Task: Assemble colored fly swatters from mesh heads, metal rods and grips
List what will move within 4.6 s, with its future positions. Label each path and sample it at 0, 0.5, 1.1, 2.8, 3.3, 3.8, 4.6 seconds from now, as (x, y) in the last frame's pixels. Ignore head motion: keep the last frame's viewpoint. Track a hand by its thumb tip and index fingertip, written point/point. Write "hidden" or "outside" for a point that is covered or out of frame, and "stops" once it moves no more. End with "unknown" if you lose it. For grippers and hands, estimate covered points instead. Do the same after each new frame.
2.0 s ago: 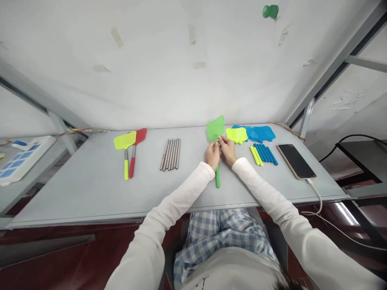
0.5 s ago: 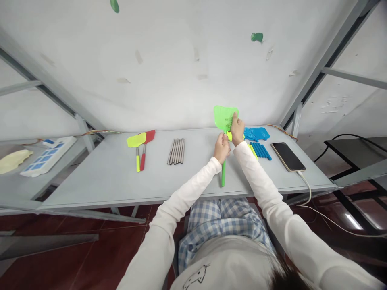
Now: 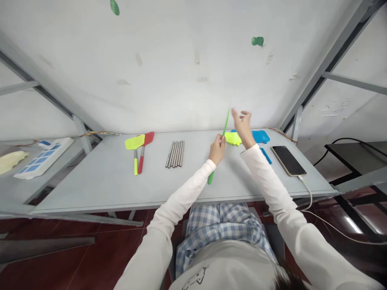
green mesh swatter head: (227, 119) (233, 129) (236, 134) stops
green grip: (211, 177) (211, 178) (212, 178) (219, 152) (220, 152) (209, 165) (214, 145)
metal rod: (219, 149) (216, 147) (212, 144) (230, 139) (229, 142) (243, 135) (215, 142)

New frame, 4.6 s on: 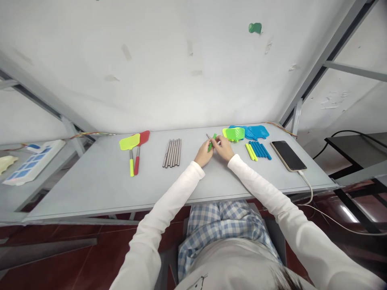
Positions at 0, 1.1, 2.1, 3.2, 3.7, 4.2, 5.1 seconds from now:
green grip: (212, 143) hidden hidden (245, 153) stops
metal rod: (212, 140) (182, 149) (182, 153) stops
red mesh swatter head: (144, 137) (144, 137) (144, 137) (223, 124) (219, 126) (224, 125) (223, 119)
red grip: (137, 165) (137, 165) hidden (218, 170) (216, 170) (218, 171) (217, 180)
metal rod: (138, 151) (138, 151) hidden (220, 150) (218, 149) (218, 151) (219, 154)
left hand: (212, 147)/(213, 140) (186, 155)/(191, 154) (150, 155)/(146, 155) (221, 140)/(225, 145) (222, 141)/(218, 145) (225, 139)/(222, 146) (221, 128)/(220, 136)
right hand: (212, 139)/(212, 143) (240, 151)/(237, 146) (229, 156)/(226, 154) (224, 125)/(224, 127) (220, 128)/(221, 134) (217, 128)/(221, 128) (227, 114)/(225, 125)

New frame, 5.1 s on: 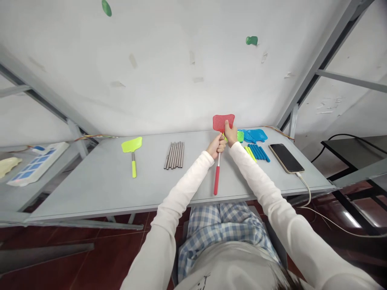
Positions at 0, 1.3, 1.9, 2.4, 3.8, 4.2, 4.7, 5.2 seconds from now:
red mesh swatter head: (223, 122) (256, 34) (223, 135) stops
red grip: (216, 180) (212, 194) (203, 188) (204, 183) (210, 153) (216, 152) (215, 153) (218, 151)
metal rod: (219, 155) (210, 152) (197, 150) (201, 149) (216, 141) (223, 142) (220, 140) (228, 141)
left hand: (221, 131)/(220, 139) (212, 123)/(209, 138) (198, 129)/(194, 142) (203, 129)/(201, 139) (216, 153)/(213, 155) (218, 154)/(216, 158) (217, 151)/(214, 159) (224, 150)/(217, 157)
right hand: (226, 118)/(224, 129) (256, 38)/(247, 61) (226, 130)/(226, 136) (226, 132)/(228, 134) (220, 131)/(218, 135) (221, 134)/(227, 139) (216, 128)/(224, 134) (229, 129)/(234, 134)

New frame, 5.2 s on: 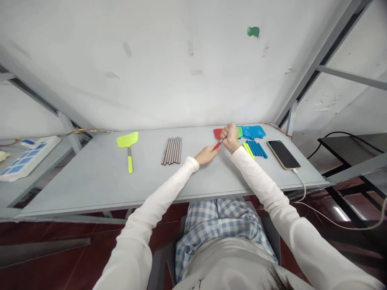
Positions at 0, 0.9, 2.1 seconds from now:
red grip: (216, 147) (191, 146) hidden
metal rod: (227, 136) (205, 148) (214, 149)
left hand: (222, 146)/(215, 152) (191, 150)/(191, 143) (217, 152)/(220, 150)
right hand: (227, 124)/(232, 130) (201, 133)/(205, 131) (232, 145)/(233, 143)

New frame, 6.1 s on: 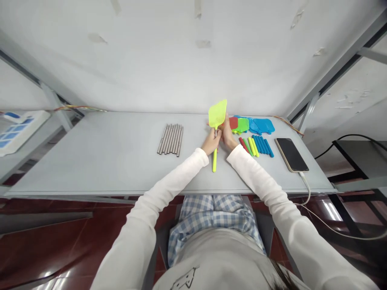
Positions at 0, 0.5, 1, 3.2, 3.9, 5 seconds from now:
neon yellow mesh swatter head: (218, 114) (219, 115) (212, 113) hidden (207, 113) (211, 112)
left hand: (225, 132)/(220, 133) (220, 127)/(219, 136) (215, 128)/(217, 133) (212, 128)/(213, 135) (213, 128)/(211, 136) (215, 129)/(216, 136)
right hand: (226, 114)/(209, 122) (221, 117)/(216, 123) (209, 126)/(215, 118) unknown

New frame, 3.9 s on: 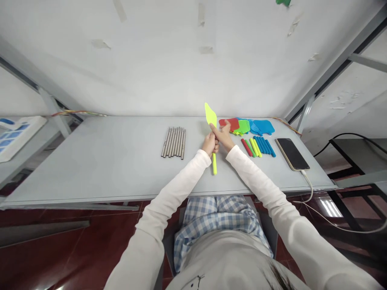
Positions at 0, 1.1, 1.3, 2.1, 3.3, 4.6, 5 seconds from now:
neon yellow mesh swatter head: (210, 115) (215, 114) (217, 115) hidden hidden (218, 126) (218, 126)
metal rod with neon yellow grip: (214, 156) (214, 158) (216, 158) (215, 159) (203, 148) (207, 148) (210, 144)
left hand: (216, 129)/(215, 137) (219, 131)/(220, 137) (220, 131)/(221, 138) (218, 131)/(219, 137) (199, 126)/(200, 132) (208, 127)/(208, 117) (211, 121)/(213, 116)
right hand: (209, 124)/(213, 125) (215, 121)/(214, 128) (217, 119)/(214, 127) unknown

